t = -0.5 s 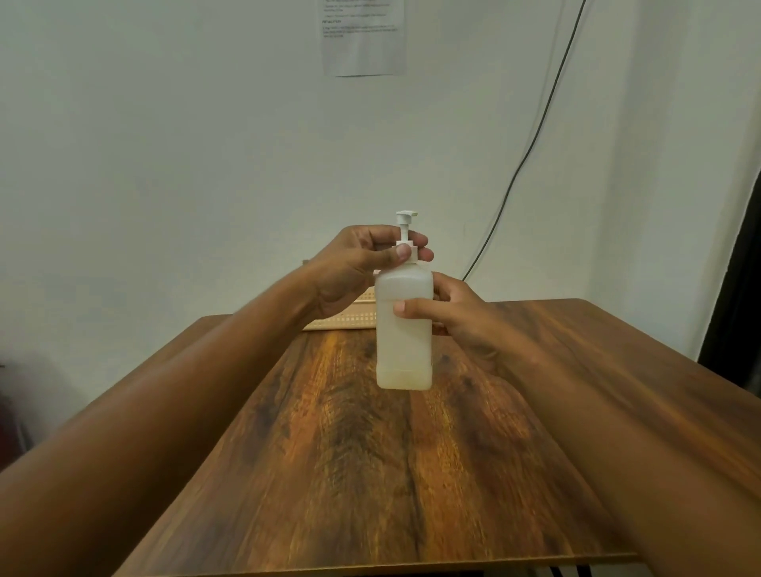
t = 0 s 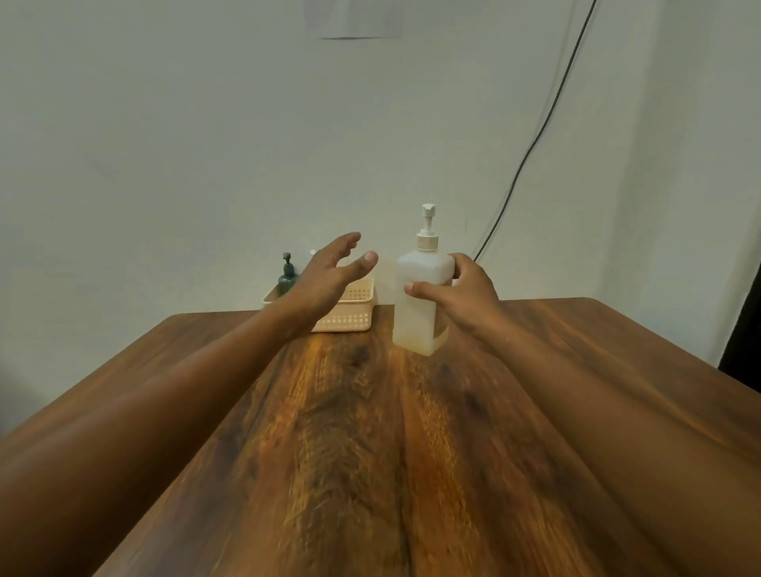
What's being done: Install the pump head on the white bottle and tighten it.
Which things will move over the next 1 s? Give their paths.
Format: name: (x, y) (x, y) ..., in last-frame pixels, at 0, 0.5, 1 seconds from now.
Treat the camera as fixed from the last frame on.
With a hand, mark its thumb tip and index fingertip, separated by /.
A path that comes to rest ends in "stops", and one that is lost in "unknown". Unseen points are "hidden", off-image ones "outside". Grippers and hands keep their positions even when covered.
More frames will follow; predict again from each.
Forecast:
left hand: (375, 248)/(361, 229) (383, 262)/(367, 241) (379, 270)/(365, 248)

